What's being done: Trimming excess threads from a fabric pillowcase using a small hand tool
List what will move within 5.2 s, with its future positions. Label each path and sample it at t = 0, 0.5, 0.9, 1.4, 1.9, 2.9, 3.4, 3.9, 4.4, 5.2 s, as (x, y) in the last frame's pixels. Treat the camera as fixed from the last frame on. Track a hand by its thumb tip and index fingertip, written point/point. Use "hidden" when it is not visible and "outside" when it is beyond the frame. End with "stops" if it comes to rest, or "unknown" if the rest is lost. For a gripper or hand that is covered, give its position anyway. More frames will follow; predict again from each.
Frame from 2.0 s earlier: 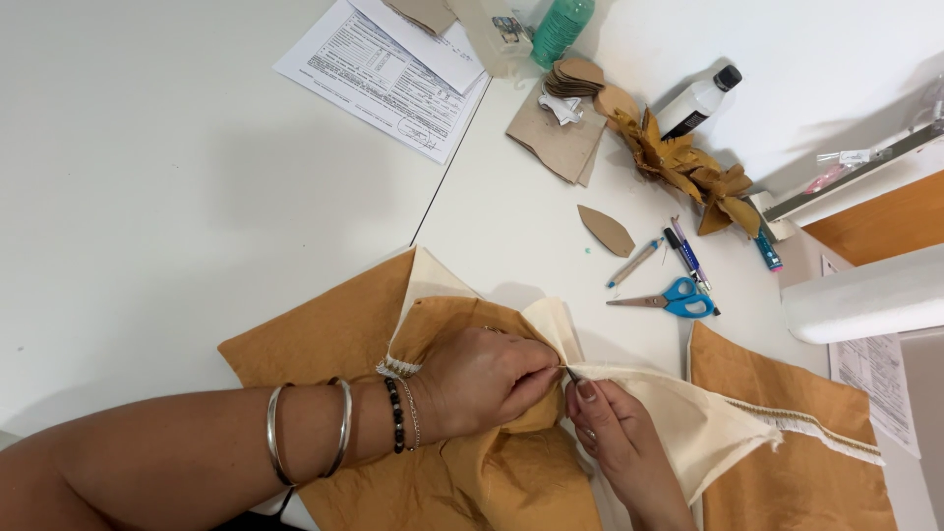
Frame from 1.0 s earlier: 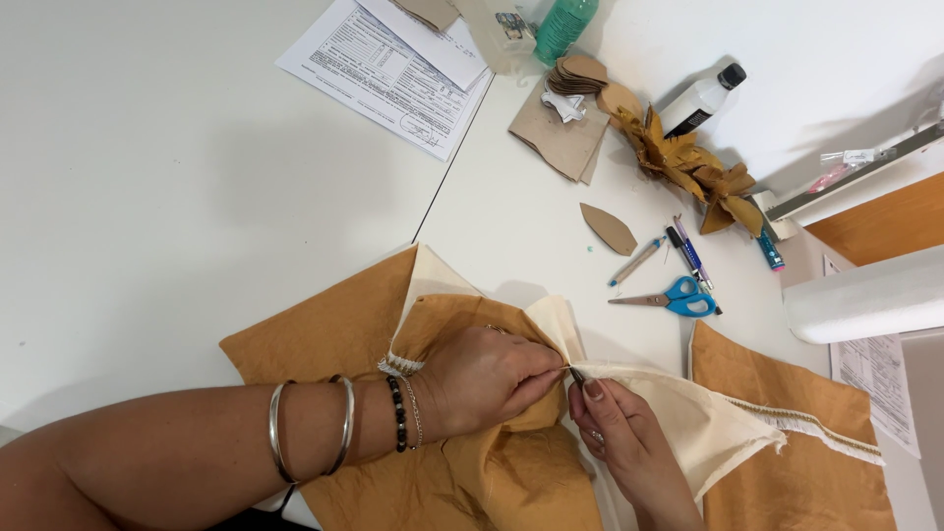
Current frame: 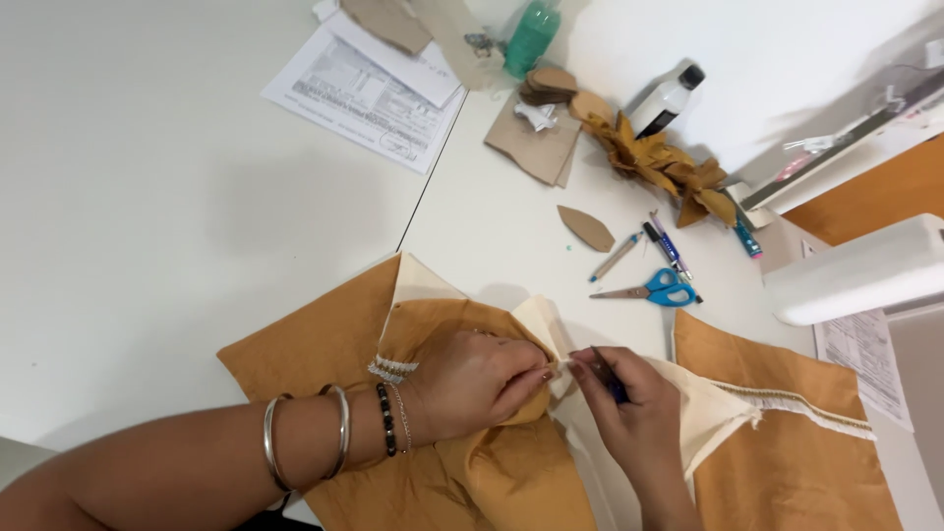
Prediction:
small dark thread snips: (608, 376) (618, 393) (607, 366) (568, 380) (552, 369) (557, 379) (605, 370) (606, 371) (553, 373) (548, 375)
left hand: (544, 371)/(524, 379) (569, 371)/(531, 367) (558, 359)/(544, 388) (535, 350)/(529, 366) (533, 358)/(522, 370) (537, 368)/(515, 379) (534, 375)/(521, 383) (539, 367)/(535, 370) (527, 363)/(527, 369) (531, 374)/(516, 382)
right hand: (577, 368)/(579, 361) (592, 376)/(596, 368) (584, 355)/(588, 342) (579, 370)/(553, 389) (564, 373)/(556, 405) (573, 377)/(557, 418) (582, 357)/(592, 351) (575, 356)/(590, 335) (563, 383)/(549, 405) (557, 379)/(557, 416)

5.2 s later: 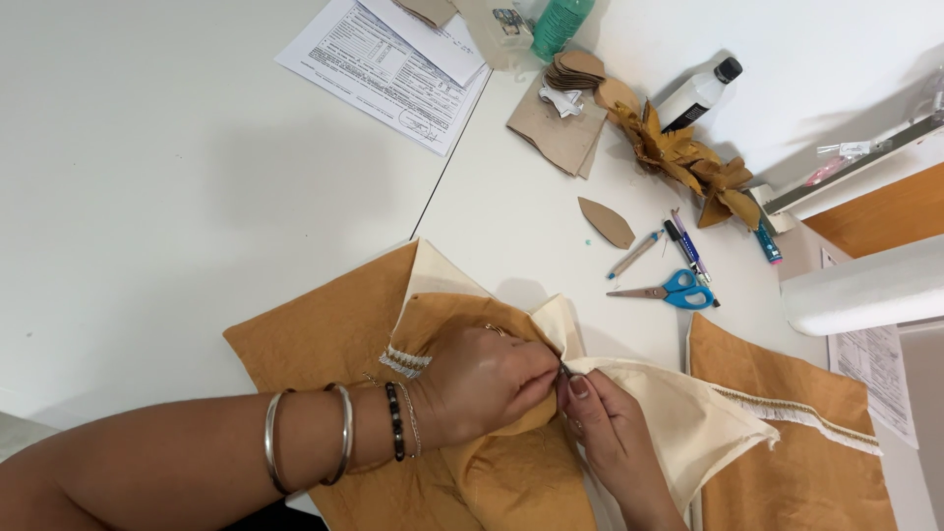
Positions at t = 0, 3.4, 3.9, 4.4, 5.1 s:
mustard and cream fabric pillowcase: (521, 440) (527, 419) (536, 418) (529, 430) (525, 430)
small dark thread snips: (566, 375) hidden hidden (623, 389) (580, 379)
left hand: (551, 373)/(534, 381) (566, 373)/(564, 368) (569, 370)/(567, 363) (566, 352)/(540, 372) (547, 350)/(547, 358)

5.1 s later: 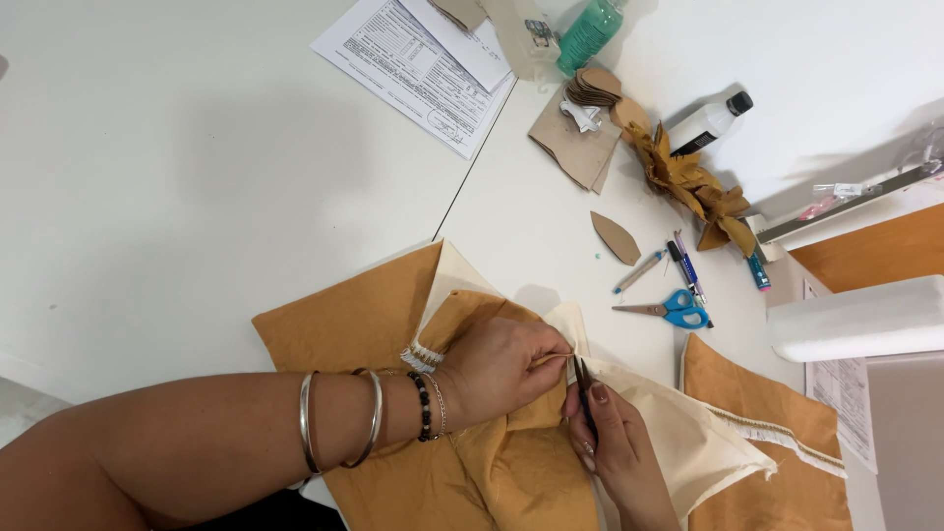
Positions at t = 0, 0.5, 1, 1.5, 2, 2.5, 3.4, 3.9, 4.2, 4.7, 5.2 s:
small dark thread snips: (584, 389) (581, 387) (579, 380) (645, 392) (644, 378) (639, 373) (589, 374) (589, 376) (586, 375) (589, 378) (608, 384)
left hand: (557, 360)/(556, 367) (557, 362)/(543, 374) (552, 365)/(536, 376) (571, 373)/(556, 377) (559, 369)/(552, 361) (597, 361)/(578, 367) (572, 353)/(570, 356) (568, 357)/(564, 361) (564, 356)/(562, 360) (567, 357)/(565, 360) (563, 367)/(559, 374)
right hand: (596, 385)/(566, 416) (595, 384)/(566, 417) (586, 378)/(576, 422) (613, 409)/(617, 354) (617, 373)/(627, 358) (620, 367)/(637, 347) (599, 373)/(578, 410) (597, 372)/(588, 415) (596, 372)/(586, 412) (600, 373)/(582, 410) (620, 381)/(601, 410)

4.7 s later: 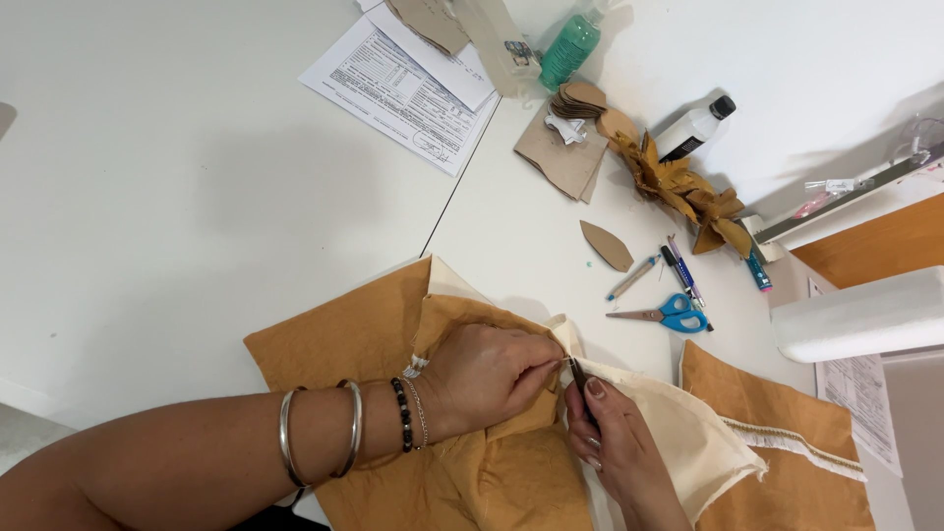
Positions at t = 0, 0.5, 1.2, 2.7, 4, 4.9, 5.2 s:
small dark thread snips: (580, 385) (599, 391) (650, 395) (585, 379) (574, 379) (571, 376) (610, 417)
left hand: (552, 364)/(552, 368) (549, 375)/(546, 381) (564, 378)/(562, 360) (559, 355)/(563, 351) (545, 363)/(561, 356) (546, 373)/(548, 374) (553, 378)/(550, 376)
right hand: (590, 379)/(574, 418) (610, 386)/(593, 417) (623, 373)/(630, 365) (602, 380)/(569, 402) (586, 374)/(576, 417) (585, 371)/(573, 414) (613, 404)/(590, 395)

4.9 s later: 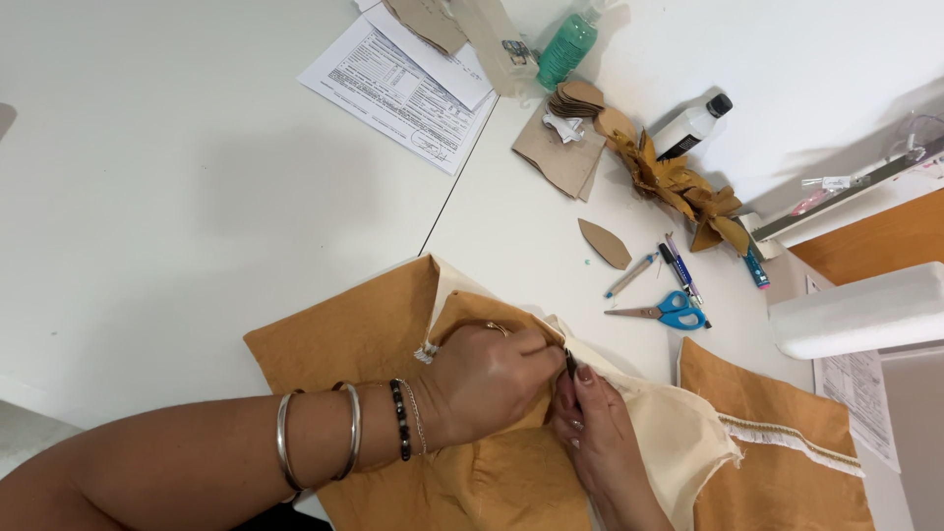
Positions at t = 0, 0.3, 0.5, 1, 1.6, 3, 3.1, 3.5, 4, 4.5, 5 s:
mustard and cream fabric pillowcase: (524, 441) (524, 441) (526, 442) (529, 434) (528, 436) (529, 429) (529, 430) (530, 435) (527, 441) (532, 446) (547, 454)
small dark thread snips: (571, 372) (610, 412) (629, 388) (633, 387) (637, 394) (583, 375) (583, 375) (582, 373) (582, 373) (631, 384) (643, 398)
left hand: (546, 368)/(548, 369) (553, 373)/(551, 371) (554, 372)/(563, 363) (570, 363)/(557, 354) (567, 365)/(557, 355) (552, 349)/(568, 340) (553, 350)/(569, 341) (547, 364)/(570, 358) (548, 371)/(559, 371) (553, 377)/(571, 373) (576, 412)/(531, 376)
right hand: (584, 366)/(573, 409) (612, 398)/(590, 390) (597, 374)/(612, 347) (599, 369)/(605, 361) (603, 371)/(611, 362) (602, 367)/(566, 398) (603, 368)/(566, 398) (598, 363)/(572, 405) (596, 364)/(579, 402) (609, 366)/(612, 357) (615, 379)/(629, 363)

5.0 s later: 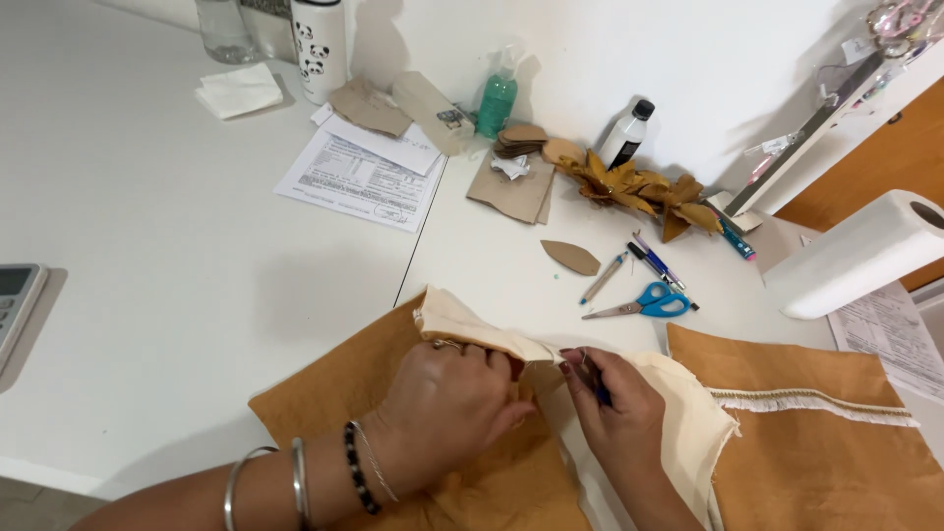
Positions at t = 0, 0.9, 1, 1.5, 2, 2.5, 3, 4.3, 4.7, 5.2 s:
mustard and cream fabric pillowcase: (516, 451) (497, 425) (492, 422) (487, 428) stops
small dark thread snips: (596, 382) (609, 369) (579, 381) (537, 373) stops
left hand: (533, 407)/(485, 384) (509, 349)/(513, 344) (505, 347)/(511, 343) (501, 349)/(509, 343) (501, 350)/(508, 346) (500, 350)/(508, 345) (499, 349)/(508, 348) (499, 350)/(507, 346) (495, 352)/(502, 340) (499, 358)/(511, 342)
right hand: (568, 371)/(576, 353) (582, 367)/(593, 349) (576, 375)/(554, 383) (547, 366)/(529, 399) (539, 364)/(537, 405) (538, 364)/(537, 405) (540, 365)/(535, 403) stops

